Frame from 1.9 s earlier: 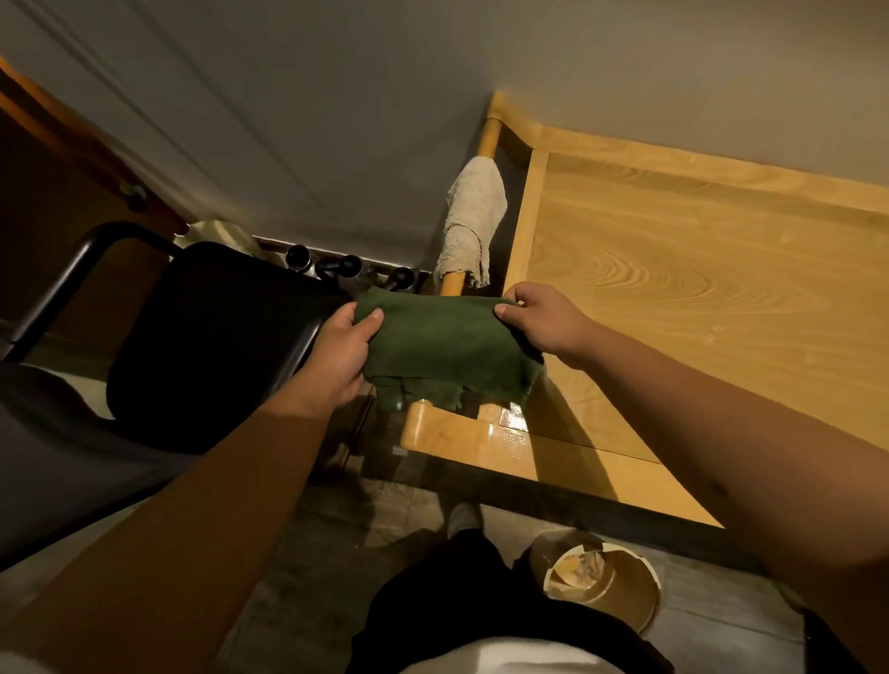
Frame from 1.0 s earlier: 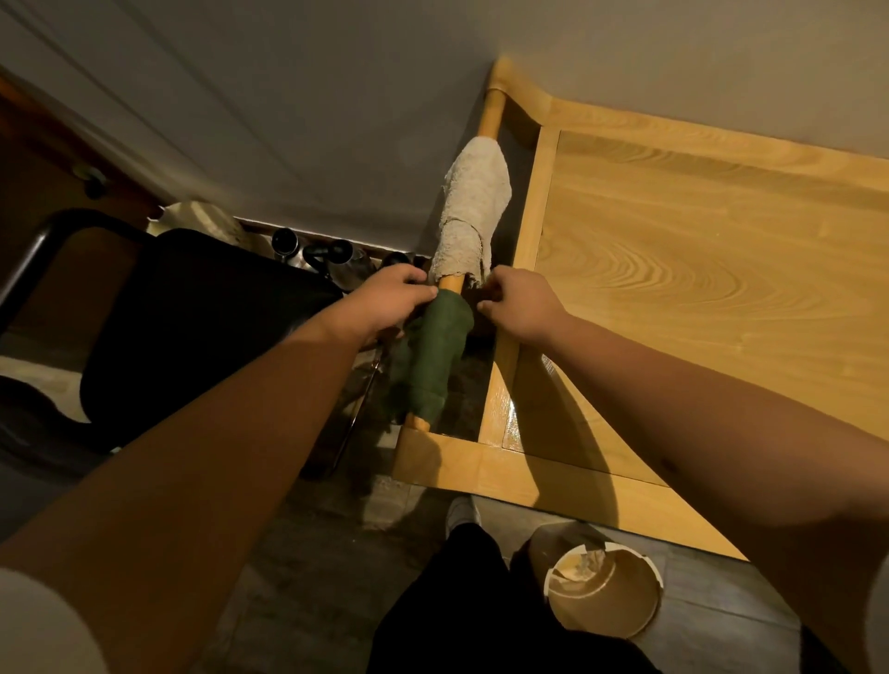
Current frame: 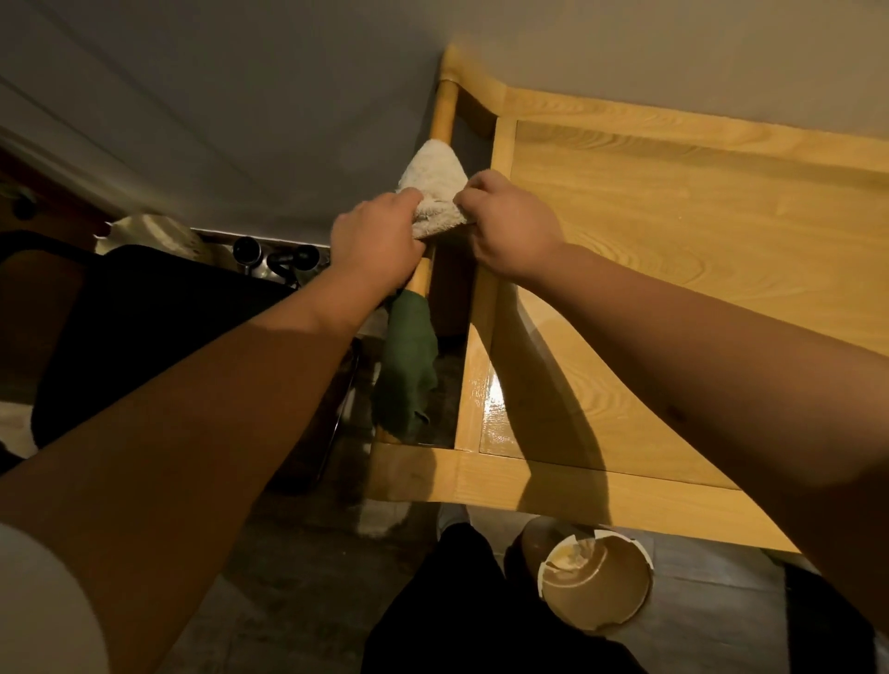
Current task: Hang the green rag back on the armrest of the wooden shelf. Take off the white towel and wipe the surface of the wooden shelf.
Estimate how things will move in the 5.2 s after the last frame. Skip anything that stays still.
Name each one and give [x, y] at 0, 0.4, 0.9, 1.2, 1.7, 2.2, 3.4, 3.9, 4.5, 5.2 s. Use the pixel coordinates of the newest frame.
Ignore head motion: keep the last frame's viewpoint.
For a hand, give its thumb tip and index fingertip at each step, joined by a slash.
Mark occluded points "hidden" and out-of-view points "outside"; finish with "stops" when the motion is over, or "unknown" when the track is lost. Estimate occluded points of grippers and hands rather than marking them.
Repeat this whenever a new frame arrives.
white towel: [435, 189] [518, 210] [580, 422] [568, 459] [568, 446] [561, 334] [543, 176] [557, 380] [616, 453] [636, 337]
left hand: [417, 239]/[414, 208] [449, 205]/[477, 177] [532, 451]/[565, 414] [516, 536]/[533, 451] [491, 286]/[478, 225] [485, 246]/[451, 200] [485, 251]/[456, 211] [482, 239]/[454, 192] [568, 316]/[548, 263] [554, 316]/[546, 268]
right hand: [473, 222]/[466, 215] [571, 217]/[548, 189] [645, 459]/[626, 432] [583, 547]/[598, 476] [484, 468]/[525, 395] [487, 346]/[525, 295] [481, 182]/[500, 145] [486, 401]/[510, 346] [556, 467]/[575, 414] [573, 347]/[606, 295]

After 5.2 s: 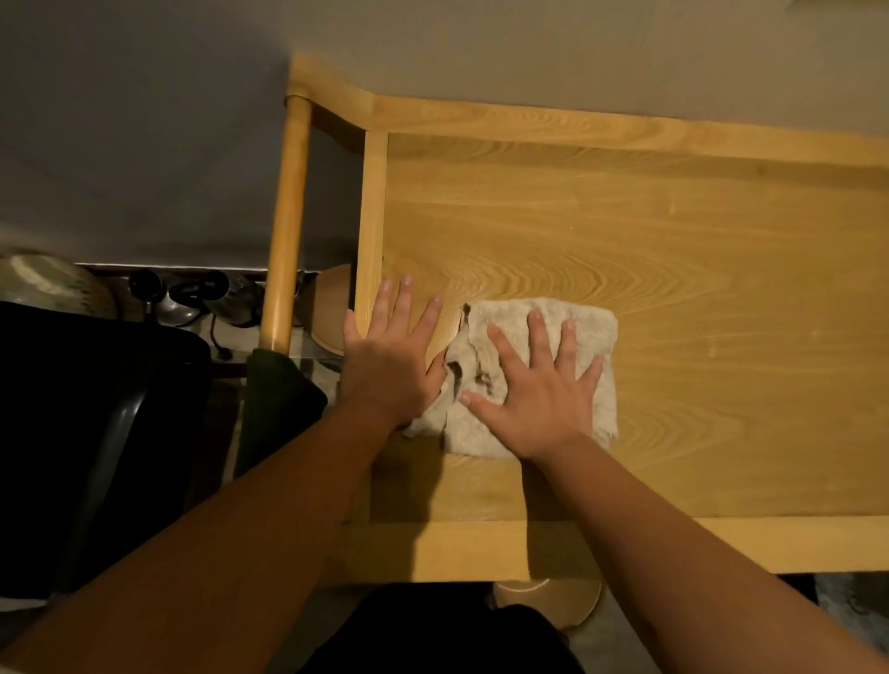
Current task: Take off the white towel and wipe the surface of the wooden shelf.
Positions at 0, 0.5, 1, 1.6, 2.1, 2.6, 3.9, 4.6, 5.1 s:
white towel: [521, 375] [518, 224] [513, 147] [520, 262] [538, 464] [612, 508] [614, 204] [602, 197] [640, 324]
left hand: [443, 353]/[432, 298] [454, 357]/[431, 300] [455, 364]/[434, 294] [447, 349]/[429, 298] [443, 341]/[432, 289] [562, 385]/[544, 329] [576, 387]/[552, 329] [572, 388]/[551, 329] [559, 380]/[533, 348]
right hand: [463, 387]/[497, 323] [463, 233]/[491, 183] [461, 146]/[489, 103] [474, 284]/[498, 230] [486, 504]/[519, 420] [566, 548]/[591, 459] [570, 214]/[590, 167] [561, 226]/[576, 168] [596, 360]/[611, 291]

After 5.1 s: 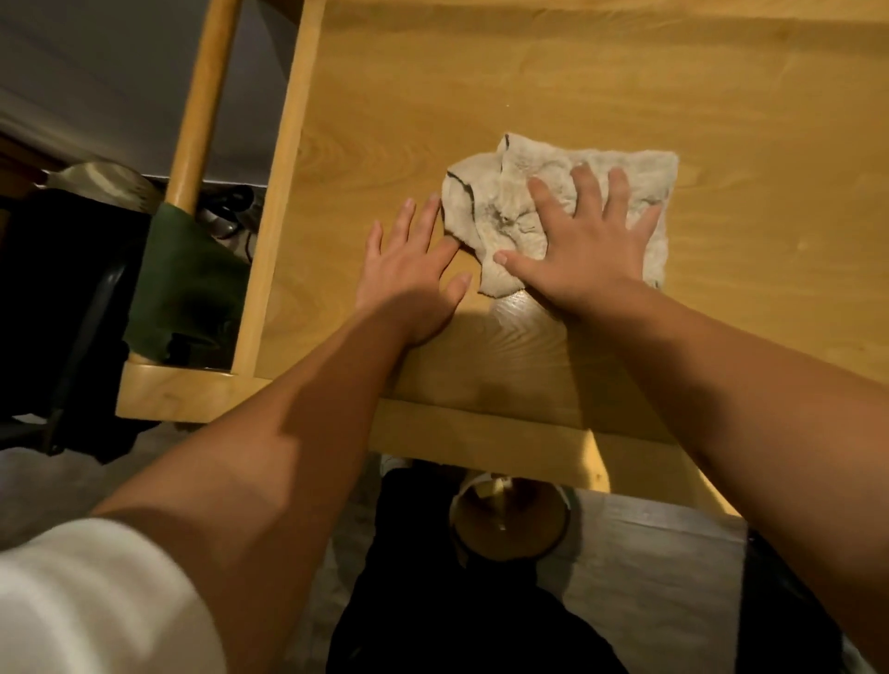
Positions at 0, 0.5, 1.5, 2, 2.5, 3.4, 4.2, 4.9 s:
white towel: [561, 215] [563, 350] [648, 367] [682, 162] [670, 33] [687, 189] [699, 433] [790, 287]
left hand: [464, 273]/[453, 242] [471, 267]/[462, 216] [605, 259]/[592, 200] [603, 261]/[580, 229] [606, 258]/[590, 202] [603, 253]/[581, 208] [653, 250]/[644, 202] [693, 255]/[664, 192]
right hand: [499, 250]/[539, 178] [502, 387]/[546, 306] [592, 382]/[628, 312] [626, 169]/[663, 109] [618, 39]/outside [623, 222]/[665, 158] [644, 445]/[676, 391] [721, 280]/[780, 219]

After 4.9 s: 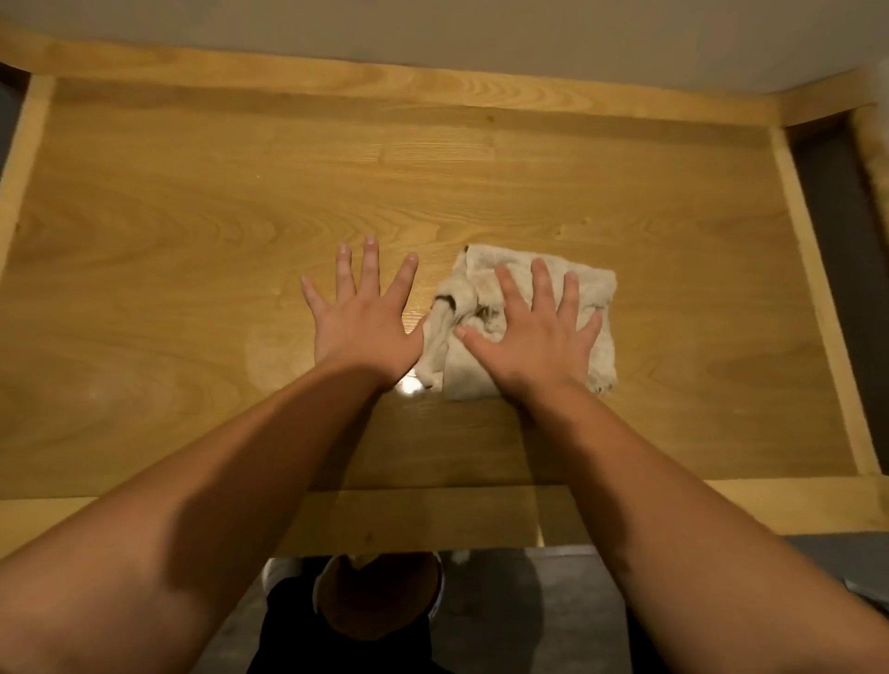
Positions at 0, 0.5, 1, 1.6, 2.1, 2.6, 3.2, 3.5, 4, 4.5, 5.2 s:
white towel: [518, 322] [494, 163] [488, 113] [503, 244] [506, 447] [517, 472] [545, 453] [550, 424] [549, 204] [530, 108] [567, 328]
left hand: [433, 303]/[407, 249] [435, 311]/[409, 257] [436, 309]/[410, 252] [420, 299]/[401, 258] [418, 299]/[405, 250] [430, 304]/[404, 250] [514, 317]/[487, 259] [511, 315]/[483, 256] [497, 311]/[476, 266] [497, 305]/[476, 253] [492, 302]/[464, 271]
right hand: [458, 322]/[506, 265] [441, 159]/[484, 120] [433, 110]/[473, 77] [451, 263]/[488, 210] [457, 471]/[491, 408] [476, 491]/[515, 427] [500, 484]/[534, 408] [509, 444]/[537, 373] [506, 208]/[531, 160] [487, 112]/[512, 78] [527, 348]/[545, 294]

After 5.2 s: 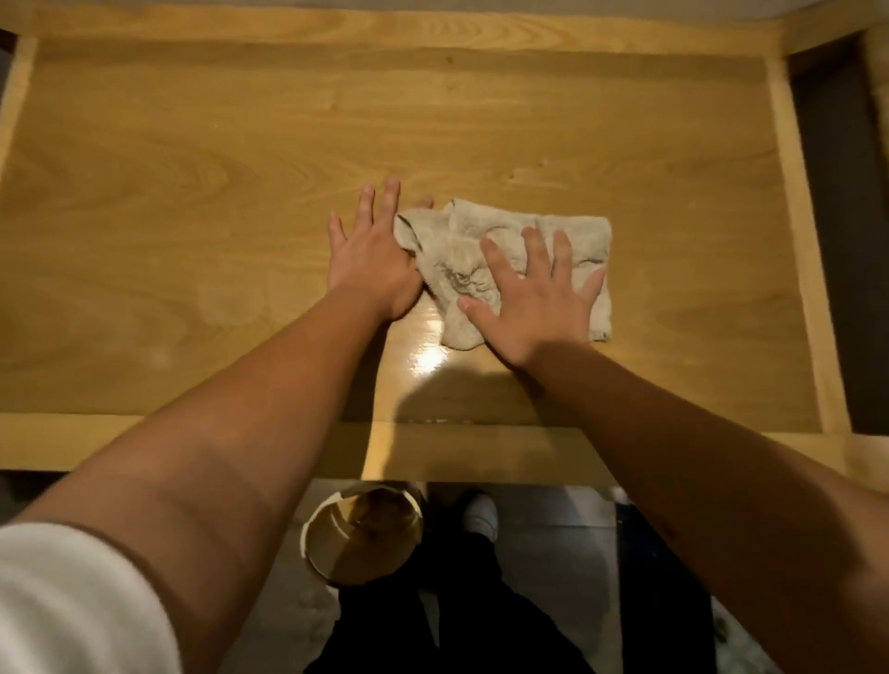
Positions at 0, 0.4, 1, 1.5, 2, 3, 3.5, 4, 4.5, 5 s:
white towel: [508, 272] [492, 395] [606, 418] [613, 300] [584, 128] [564, 118] [593, 325] [598, 405] [701, 417] [694, 399]
left hand: [436, 247]/[418, 219] [439, 244]/[425, 196] [531, 293]/[505, 233] [524, 292]/[501, 229] [527, 293]/[500, 231] [527, 294]/[502, 229] [527, 288]/[500, 226] [585, 296]/[575, 235] [617, 301]/[595, 237] [626, 272]/[591, 220]
right hand: [463, 291]/[491, 239] [444, 426]/[472, 361] [566, 448]/[597, 376] [560, 308]/[588, 249] [541, 129]/[572, 84] [530, 138]/[546, 92] [557, 357]/[570, 300] [555, 428]/[572, 375] [660, 438]/[694, 380] [654, 421]/[685, 349]

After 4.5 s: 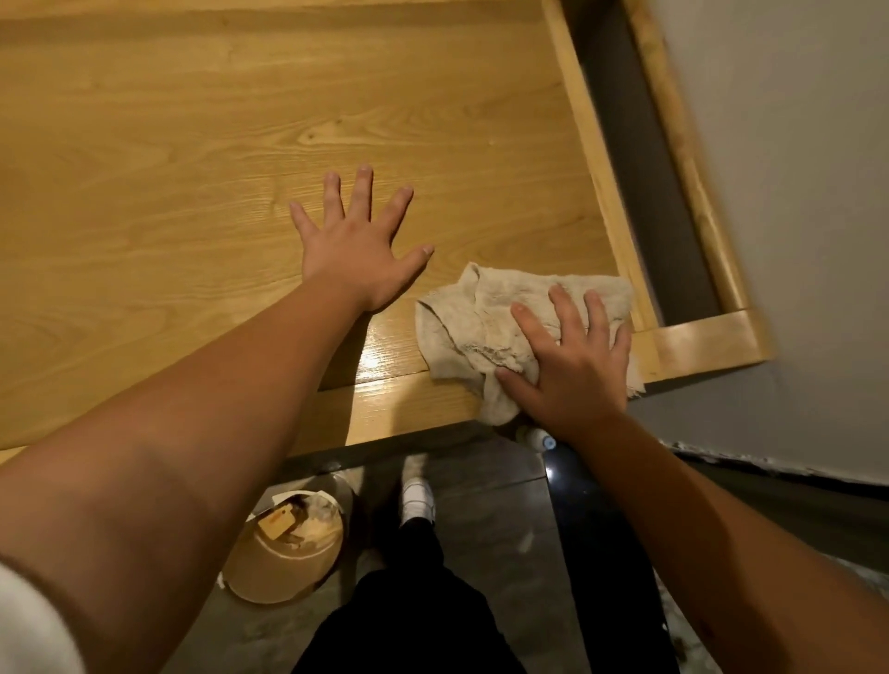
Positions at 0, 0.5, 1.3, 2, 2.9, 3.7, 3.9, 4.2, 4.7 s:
white towel: [528, 338] [519, 323] [460, 64] outside [554, 338] [594, 207] [566, 130] [538, 57] [526, 7]
left hand: [431, 242]/[405, 185] [438, 214]/[400, 169] [434, 214]/[399, 165] [436, 215]/[400, 164] [448, 207]/[432, 170] [520, 220]/[513, 177] [531, 216]/[509, 182] [528, 224]/[510, 180] [531, 220]/[512, 170]
right hand: [494, 366]/[519, 306] [484, 351]/[506, 278] [419, 67]/[442, 25] [398, 8]/outside [549, 386]/[544, 330] [548, 205]/[575, 151] [533, 128]/[555, 81] [510, 52]/[529, 12] [497, 4]/outside

